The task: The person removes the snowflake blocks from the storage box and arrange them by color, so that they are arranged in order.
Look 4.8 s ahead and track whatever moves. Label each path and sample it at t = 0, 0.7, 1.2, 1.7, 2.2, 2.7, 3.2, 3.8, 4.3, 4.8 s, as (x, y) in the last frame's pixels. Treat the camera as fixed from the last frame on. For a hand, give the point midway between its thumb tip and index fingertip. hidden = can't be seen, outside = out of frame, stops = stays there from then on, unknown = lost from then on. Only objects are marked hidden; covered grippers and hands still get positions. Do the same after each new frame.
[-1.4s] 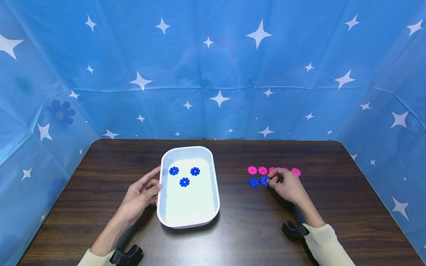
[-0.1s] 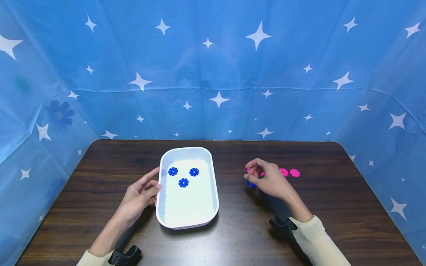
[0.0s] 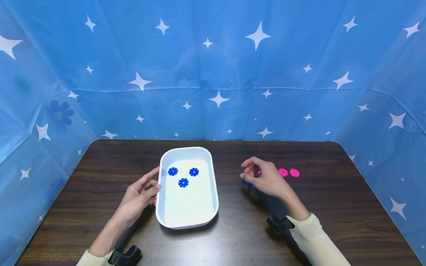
blue snowflake block: (183, 183) (183, 183) (183, 183) (183, 183) (183, 183) (179, 192) (183, 199) (182, 201) (183, 195) (193, 191)
right hand: (235, 169) (205, 167) (186, 171) (177, 175) (178, 179) (177, 189) (181, 195) (180, 192) (184, 187) (194, 183)

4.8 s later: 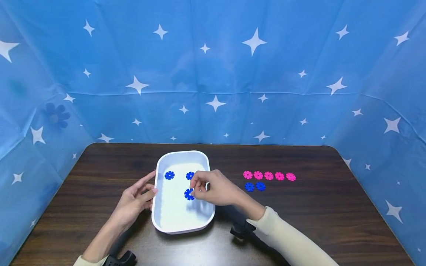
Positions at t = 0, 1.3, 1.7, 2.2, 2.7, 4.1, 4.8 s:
blue snowflake block: (190, 194) (233, 185) (251, 183) (268, 182) (272, 185) hidden (272, 186)
right hand: (191, 187) (231, 180) (246, 179) (263, 178) (267, 181) (235, 164) (198, 162)

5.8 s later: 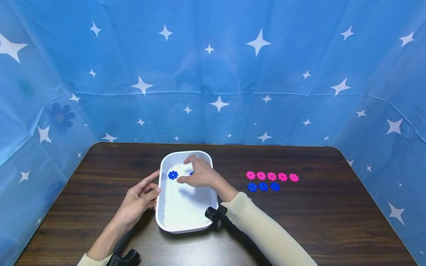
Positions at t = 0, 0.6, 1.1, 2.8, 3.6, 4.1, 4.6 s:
blue snowflake block: (192, 174) (184, 186) (178, 193) (179, 192) (188, 189) (201, 186) (220, 184)
right hand: (180, 168) (178, 178) (176, 188) (177, 186) (187, 182) (199, 181) (217, 179)

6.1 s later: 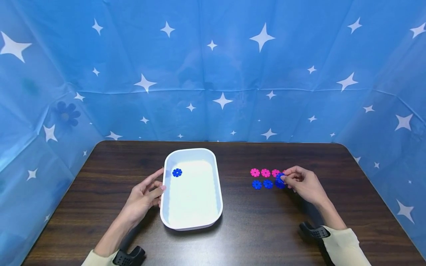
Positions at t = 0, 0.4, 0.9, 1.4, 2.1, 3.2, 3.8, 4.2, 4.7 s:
blue snowflake block: (281, 178) (291, 182) stops
right hand: (273, 173) (282, 176) (284, 179) (276, 172) (252, 163) (198, 155) (180, 157) (175, 162) (176, 168)

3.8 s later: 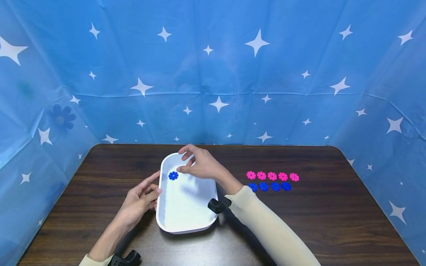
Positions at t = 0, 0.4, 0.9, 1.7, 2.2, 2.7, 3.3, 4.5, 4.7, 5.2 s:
blue snowflake block: (173, 176) (173, 176) (173, 176) (175, 181) (173, 186) (172, 183) (179, 183) (219, 170) (229, 168) (254, 165)
right hand: (177, 159) (171, 164) (172, 170) (173, 177) (173, 181) (175, 176) (182, 177) (217, 166) (226, 164) (249, 162)

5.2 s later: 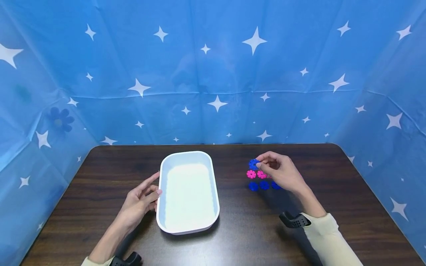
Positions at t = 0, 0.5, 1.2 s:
blue snowflake block: (254, 164) (276, 171) (297, 181)
right hand: (249, 162) (269, 168) (289, 176)

